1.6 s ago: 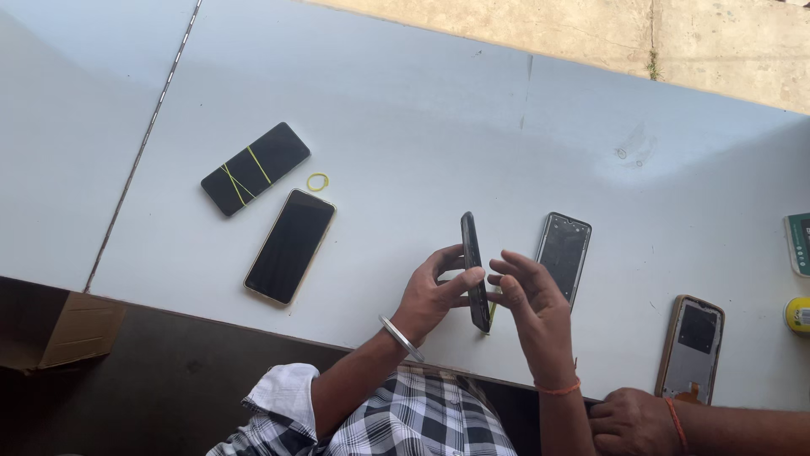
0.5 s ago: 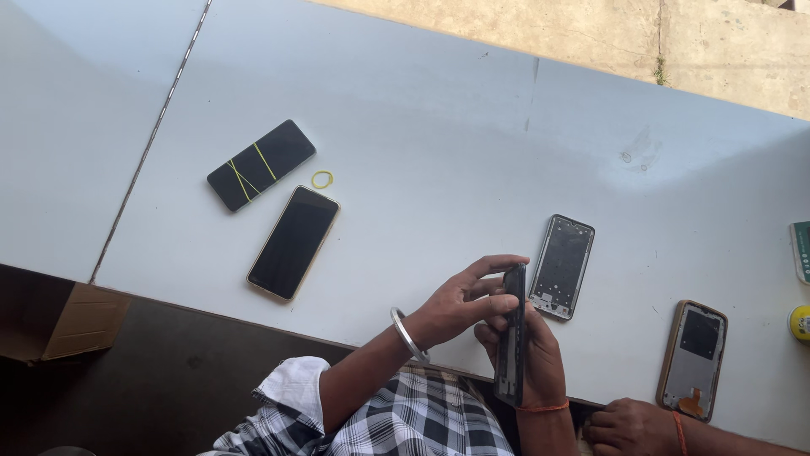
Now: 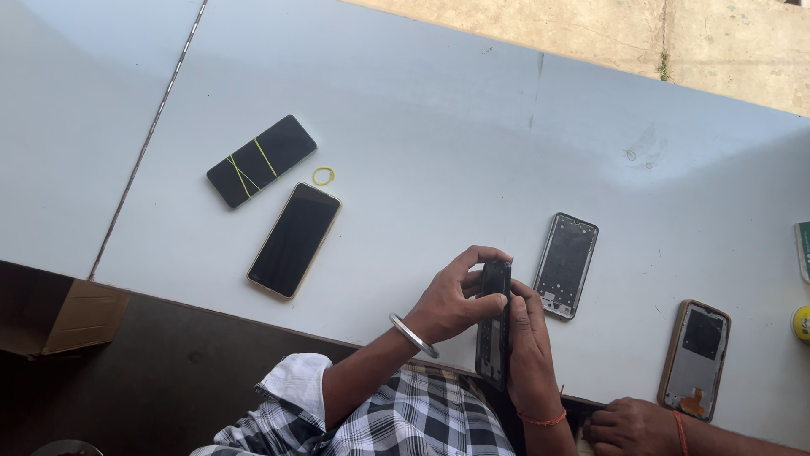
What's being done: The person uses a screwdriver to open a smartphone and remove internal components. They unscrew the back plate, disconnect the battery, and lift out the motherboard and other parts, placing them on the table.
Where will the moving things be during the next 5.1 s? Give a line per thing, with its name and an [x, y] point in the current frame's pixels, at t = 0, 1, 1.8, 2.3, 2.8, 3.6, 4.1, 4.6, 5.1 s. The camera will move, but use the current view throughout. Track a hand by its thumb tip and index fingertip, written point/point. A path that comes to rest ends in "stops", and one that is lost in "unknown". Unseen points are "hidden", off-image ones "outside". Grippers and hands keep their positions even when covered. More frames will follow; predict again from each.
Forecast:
smartphone body with exposed battery: [494, 323] [493, 318] [475, 296] [470, 287] [472, 285] [464, 287] [452, 270] [455, 260] [445, 261]
black phone back cover: [505, 323] [504, 309] [491, 294] [489, 285] [491, 283] [496, 285] [503, 280] [550, 282] [498, 253]
left hand: [501, 303]/[504, 262] [507, 318]/[511, 266] [486, 279]/[481, 238] [488, 277]/[479, 228] [489, 274]/[483, 225] [467, 266]/[465, 223] [442, 236]/[449, 206] [450, 250]/[446, 202] [437, 256]/[427, 209]
right hand: [523, 301]/[501, 286] [511, 304]/[515, 281] [497, 287]/[487, 273] [491, 322]/[483, 303] [483, 332]/[488, 305] [494, 311]/[507, 298] [497, 302]/[507, 284] [543, 302]/[577, 280] [493, 307]/[516, 286]

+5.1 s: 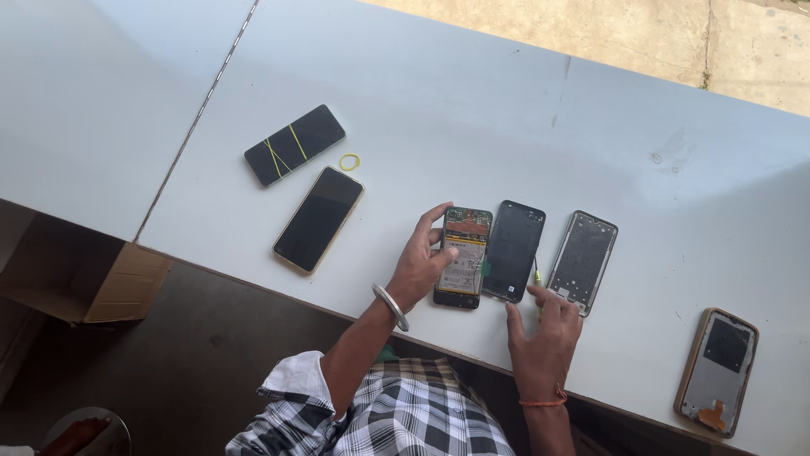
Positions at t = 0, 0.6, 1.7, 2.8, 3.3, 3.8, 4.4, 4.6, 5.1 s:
smartphone body with exposed battery: [462, 258] [478, 272] [481, 270] [477, 259] [472, 263] [465, 266] [449, 258] [459, 261] [484, 276]
black phone back cover: [513, 251] [513, 251] [513, 251] [513, 251] [513, 251] [513, 251] [513, 251] [521, 225] [526, 223]
small green screwdriver: [537, 277] [537, 277] [537, 277] [537, 277] [537, 277] [552, 295] [490, 276] [516, 255] [569, 310]
left hand: [455, 252]/[448, 206] [470, 266]/[460, 229] [474, 264]/[462, 227] [467, 252]/[454, 223] [467, 256]/[452, 232] [445, 253]/[453, 241] [424, 242]/[434, 223] [435, 242]/[439, 225] [467, 261]/[458, 227]
right hand: [508, 308]/[532, 287] [486, 285]/[506, 282] [515, 272]/[517, 270] [500, 301]/[511, 283] [521, 320]/[540, 307] [560, 319]/[562, 309] [503, 295]/[499, 284] [528, 274]/[528, 265] [590, 319]/[594, 309]

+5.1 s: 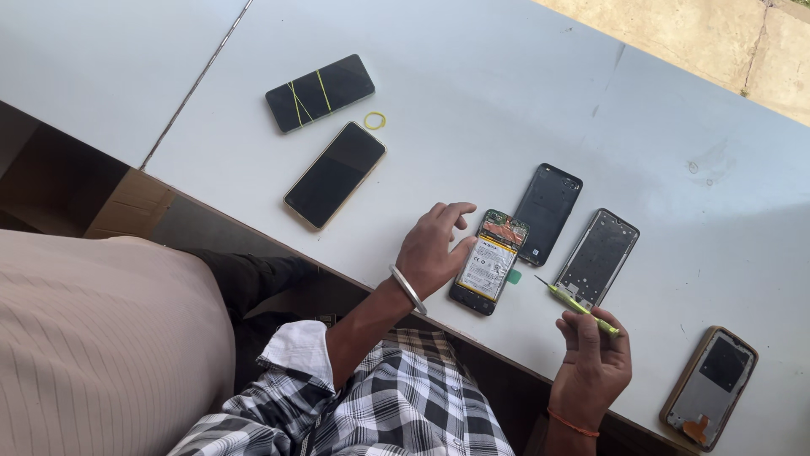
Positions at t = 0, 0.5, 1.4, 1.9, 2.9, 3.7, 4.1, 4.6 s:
smartphone body with exposed battery: [489, 262] [477, 262] [476, 265] [488, 298] [479, 264] [485, 265] stops
black phone back cover: [545, 214] [545, 214] [545, 214] [535, 176] stops
small green screwdriver: [578, 307] [587, 314] [571, 280] [575, 309] [594, 278] [649, 298] [649, 292] [635, 284]
left hand: [476, 244]/[471, 208] [487, 322]/[504, 274] [511, 287]/[501, 232] [521, 230]/[516, 204] [521, 306]/[526, 246] [537, 305]/[537, 263] [539, 323]/[537, 257] [531, 317]/[531, 259]
right hand: [588, 319]/[594, 311] [615, 325]/[615, 315] [595, 287]/[594, 281] [591, 314]/[591, 307] [578, 280]/[603, 266] [604, 294]/[631, 281] [617, 295]/[644, 284] [594, 284]/[618, 269]

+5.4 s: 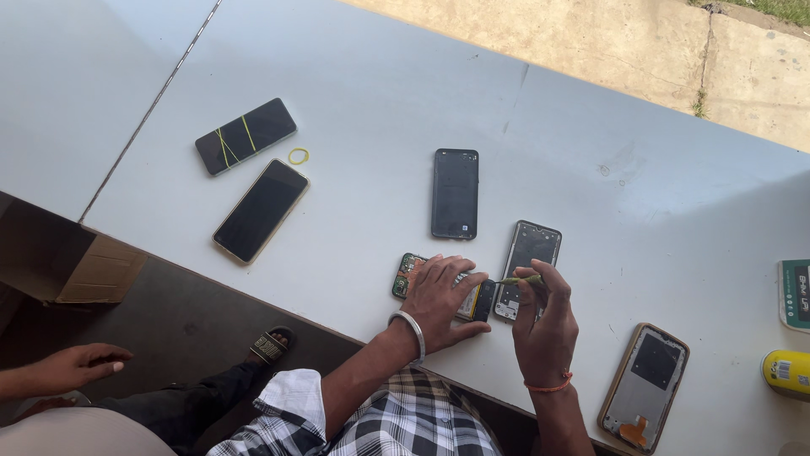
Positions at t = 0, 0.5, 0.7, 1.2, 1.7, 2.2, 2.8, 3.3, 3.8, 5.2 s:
small green screwdriver: [519, 280] [511, 272] [512, 271] [518, 271] [515, 272] [530, 269] [520, 268] [547, 280] [560, 288] [539, 265]
left hand: [489, 332]/[482, 273] [489, 331]/[484, 273] [491, 331]/[485, 273] [491, 329]/[486, 272] [491, 326]/[487, 270] [492, 325]/[486, 268] [492, 328]/[484, 271] [488, 268]/[487, 274] [489, 271]/[487, 264] [482, 319]/[469, 268]
right hand: [523, 285]/[538, 263] [514, 270]/[518, 245] [517, 266]/[516, 244] [508, 266]/[516, 248] [523, 261]/[528, 247] [528, 267]/[551, 246] [527, 268]/[530, 244] [559, 282]/[570, 260] [566, 290]/[584, 265] [539, 266]/[518, 248]

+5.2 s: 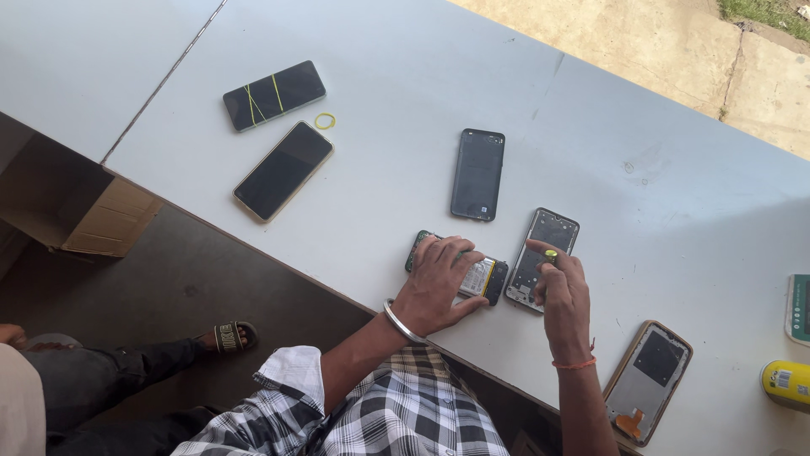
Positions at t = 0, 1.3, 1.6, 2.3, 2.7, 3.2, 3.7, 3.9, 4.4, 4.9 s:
small green screwdriver: [549, 257] [520, 254] [516, 254] [517, 255] [518, 256] [520, 256] [549, 258] [552, 265] [559, 265] [549, 265]
left hand: [487, 305]/[479, 253] [484, 305]/[486, 256] [484, 305]/[486, 257] [486, 305]/[486, 257] [486, 306]/[487, 258] [486, 306]/[488, 257] [500, 270]/[498, 259] [501, 265]/[497, 260] [498, 254]/[495, 250] [495, 262]/[486, 261]
right hand: [549, 258]/[530, 239] [527, 250]/[535, 234] [522, 244]/[532, 228] [525, 236]/[529, 230] [524, 239]/[531, 232] [530, 240]/[540, 229] [567, 254]/[577, 237] [568, 261]/[578, 244] [577, 262]/[585, 248] [565, 260]/[575, 247]

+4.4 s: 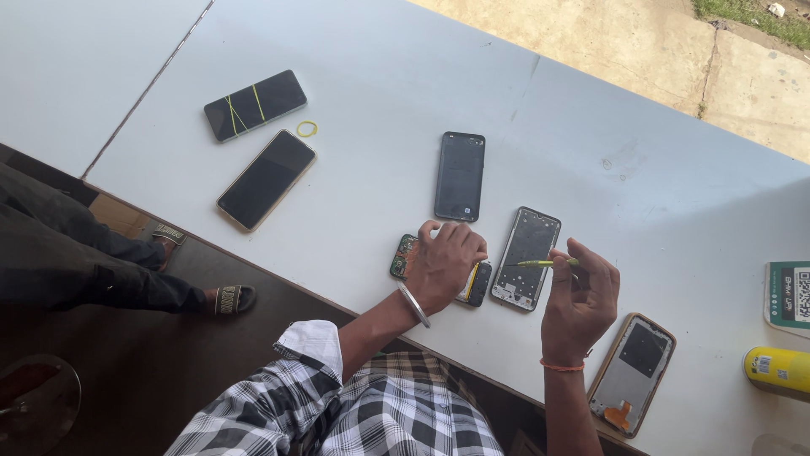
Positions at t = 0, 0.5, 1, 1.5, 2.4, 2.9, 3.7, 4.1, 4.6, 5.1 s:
small green screwdriver: [544, 262] [534, 262] [536, 263] [536, 267] [520, 277] [513, 280] [510, 271] [498, 275] stops
left hand: [485, 254]/[482, 251] [482, 262]/[474, 262] [484, 250]/[483, 256] [485, 276]/[481, 266] [477, 286]/[478, 258] [481, 309]/[479, 260] [480, 313]/[479, 267] [479, 313]/[479, 266] [478, 312]/[479, 262] [479, 313]/[478, 272]
right hand: [561, 259]/[568, 245] [550, 257]/[559, 244] [554, 258]/[562, 244] [550, 262]/[560, 250] [522, 275]/[540, 266] [514, 280]/[531, 269] [513, 266]/[540, 251] [501, 266]/[509, 249] [498, 265]/[496, 234] [506, 264]/[515, 236]

